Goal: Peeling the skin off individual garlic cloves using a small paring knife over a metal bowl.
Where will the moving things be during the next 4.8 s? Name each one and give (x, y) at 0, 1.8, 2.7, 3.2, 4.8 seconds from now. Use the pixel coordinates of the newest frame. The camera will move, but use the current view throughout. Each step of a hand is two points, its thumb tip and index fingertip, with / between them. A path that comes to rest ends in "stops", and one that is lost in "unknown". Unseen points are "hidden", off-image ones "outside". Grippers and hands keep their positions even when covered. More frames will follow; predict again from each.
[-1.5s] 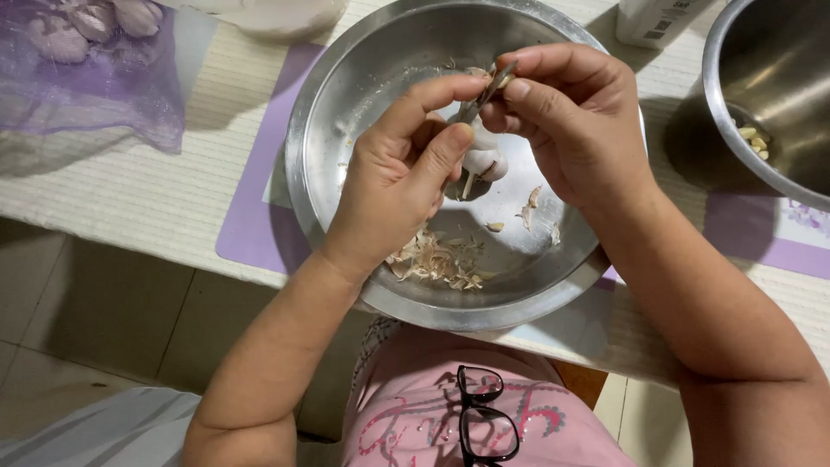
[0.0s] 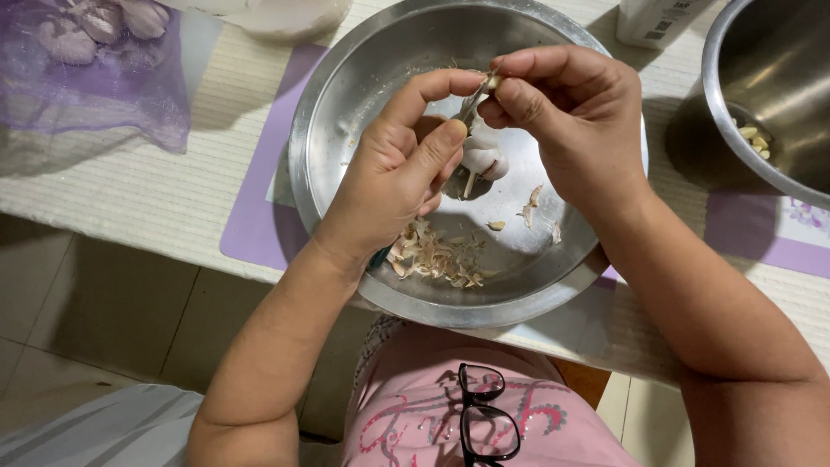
paring knife with green handle: (464, 114) (204, 234) (313, 181) (290, 174) (303, 98)
pile of garlic skins: (437, 256) (437, 256) (386, 250) (390, 250) hidden
left hand: (464, 126)/(480, 82) (395, 230)/(409, 224) (312, 197)/(305, 145) (284, 190)/(283, 140) (291, 101)/(316, 55)

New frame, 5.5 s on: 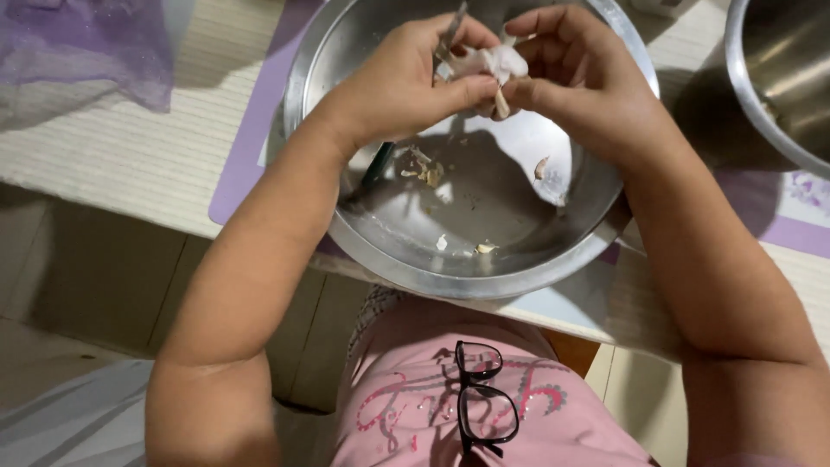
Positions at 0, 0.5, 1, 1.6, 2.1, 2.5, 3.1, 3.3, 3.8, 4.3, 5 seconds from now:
paring knife with green handle: (441, 52) (474, 54) (506, 56) (450, 32) (461, 29) (446, 73) (423, 143) (414, 144) (453, 35) (436, 97) (414, 171)
garlic bulb with long stem: (495, 65) (501, 50) (517, 68) (517, 54) (512, 60) (490, 63) (489, 48) (485, 49) (505, 45) (502, 51) (509, 50)
cluster of garlic cloves: hidden hidden hidden (482, 47) (473, 119) (468, 166) stops
left hand: (501, 95)/(501, 56) (488, 78)/(495, 36) (491, 93)/(518, 37) (464, 50)/(500, 20) (500, 73)/(508, 11) (498, 72)/(502, 38) (487, 25)/(515, 13) (489, 26)/(493, 12) (508, 46)/(509, 11) (511, 64)/(515, 20) (486, 48)/(510, 40)
right hand: (507, 88)/(513, 32) (512, 71)/(507, 47) (512, 86)/(529, 50) (557, 42)/(528, 17) (533, 55)/(519, 38) (509, 66)/(494, 41) (554, 68)/(507, 19) (541, 78)/(504, 51) (532, 39)/(527, 20) (522, 57)/(526, 24) (527, 43)/(525, 24)

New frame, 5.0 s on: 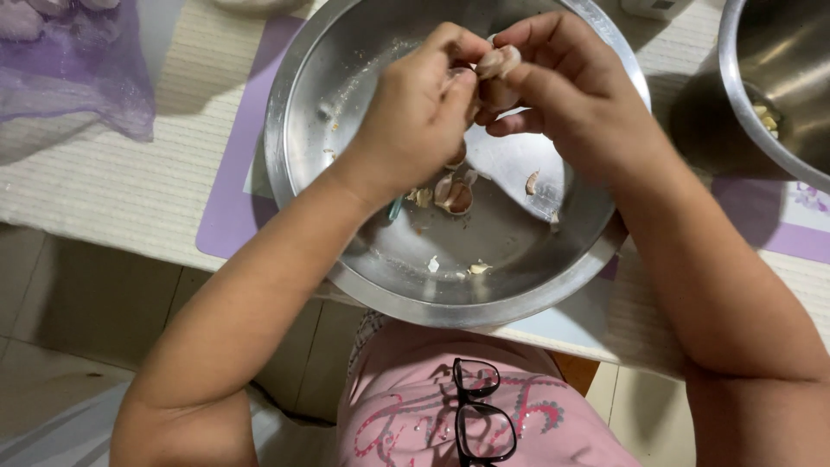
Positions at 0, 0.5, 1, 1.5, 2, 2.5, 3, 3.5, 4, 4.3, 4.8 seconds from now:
paring knife with green handle: (396, 205) (399, 184) (394, 202) (355, 210) (434, 70) (446, 104) (455, 113) (463, 79) (449, 100) (445, 85) (437, 58)
garlic bulb with long stem: (493, 67) (482, 87) (475, 99) (491, 78) (494, 86) (490, 96) (493, 104) (496, 97) (507, 85) (524, 68) (496, 83)
left hand: (464, 76)/(488, 67) (482, 70)/(473, 77) (458, 103)/(450, 92) (430, 102)/(445, 91) (495, 101)/(487, 64) (509, 124)/(462, 80) (513, 126)/(460, 93) (506, 109)/(473, 88) (515, 109)/(462, 102) (463, 109)/(449, 105) (495, 91)/(489, 64)
right hand: (506, 69)/(504, 48) (492, 93)/(477, 47) (467, 128)/(457, 74) (517, 75)/(487, 49) (499, 71)/(488, 63) (496, 75)/(471, 81) (496, 84)/(469, 82) (507, 67)/(479, 58) (522, 62)/(491, 47) (541, 44)/(517, 32) (512, 84)/(510, 55)

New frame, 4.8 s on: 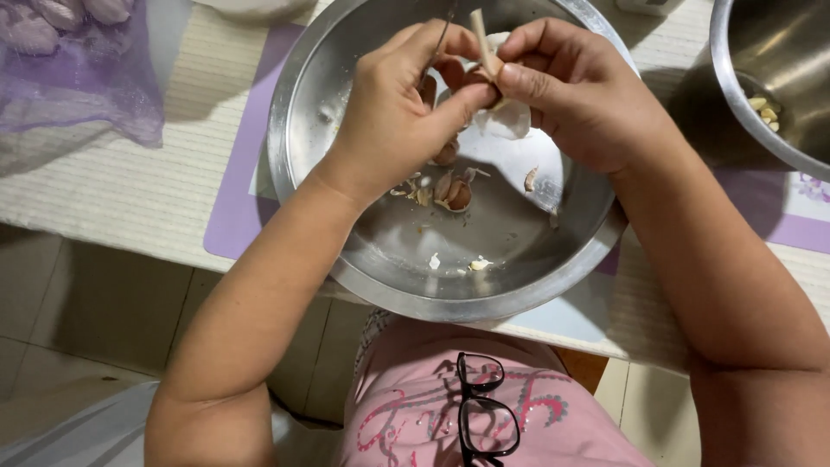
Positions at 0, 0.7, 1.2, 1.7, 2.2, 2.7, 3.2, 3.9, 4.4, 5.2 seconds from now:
paring knife with green handle: (432, 58) (446, 97) (417, 80) (462, 85) (468, 76) (428, 65) (405, 65) (430, 77) (406, 193) (418, 179)
garlic bulb with long stem: (490, 80) (478, 69) (487, 72) (485, 90) (484, 93) (472, 101) (499, 71) (486, 84) (493, 91) (513, 87)
left hand: (489, 88)/(481, 62) (485, 80)/(478, 52) (485, 74)/(476, 64) (464, 106)/(487, 62) (460, 100)/(475, 80) (440, 70)/(474, 71) (452, 60)/(465, 64) (484, 93)/(472, 88) (491, 89)/(476, 95) (489, 80)/(475, 91)
right hand: (506, 81)/(504, 54) (490, 74)/(474, 45) (511, 57)/(494, 20) (486, 76)/(487, 54) (490, 78)/(491, 61) (485, 92)/(481, 66) (508, 63)/(497, 44) (483, 91)/(493, 75) (503, 86)/(515, 69) (513, 86)/(529, 75)

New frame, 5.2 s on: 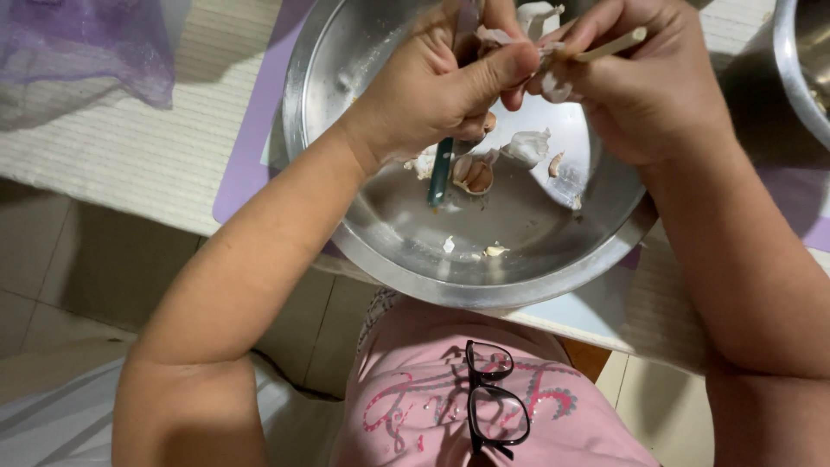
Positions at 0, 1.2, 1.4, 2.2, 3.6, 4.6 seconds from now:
paring knife with green handle: (444, 158) (413, 150) (409, 149) (517, 68) (458, 34) (509, 86)
garlic bulb with long stem: (558, 62) (518, 123) stops
round white garlic bulb: (505, 62) (505, 62) (509, 46) (524, 60) (553, 29) (540, 53)
left hand: (532, 52)/(514, 64) (473, 131)/(469, 130) (520, 60)/(514, 41) (494, 86)/(522, 39) (509, 43)/(520, 9) (514, 96)/(546, 28)
right hand: (551, 63)/(570, 51) (527, 108)/(519, 96) (523, 73)/(503, 65) (524, 79)/(531, 44) (570, 25)/(542, 16) (542, 52)/(550, 31)

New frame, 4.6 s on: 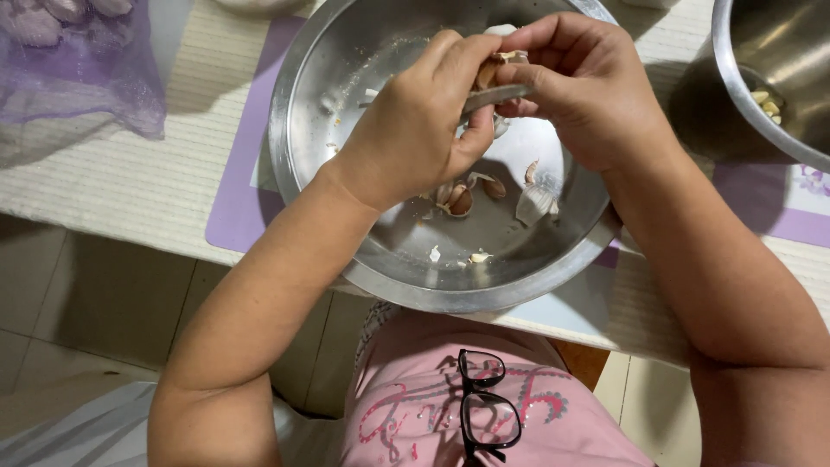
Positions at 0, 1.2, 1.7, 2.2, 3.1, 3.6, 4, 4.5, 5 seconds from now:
paring knife with green handle: (475, 101) (503, 98) (498, 87) (437, 55) (471, 79) (503, 96) (500, 94) (381, 202) (500, 55)
round white garlic bulb: (499, 70) (506, 64) (504, 59) (499, 73) (497, 81) (504, 83) (502, 83) (502, 49) (520, 33)
left hand: (481, 110)/(502, 48) (487, 108)/(494, 36) (481, 101)/(495, 58) (464, 48)/(484, 38) (474, 86)/(476, 74) (482, 101)/(479, 77) (477, 115)/(488, 59) (472, 38)/(493, 21) (505, 68)/(522, 27)
right hand: (503, 69)/(509, 50) (503, 53)/(502, 53) (506, 61)/(508, 62) (516, 52)/(507, 51) (495, 99)/(502, 61) (495, 118)/(496, 77) (501, 114)/(503, 80) (527, 43)/(517, 28) (538, 37)/(517, 26)

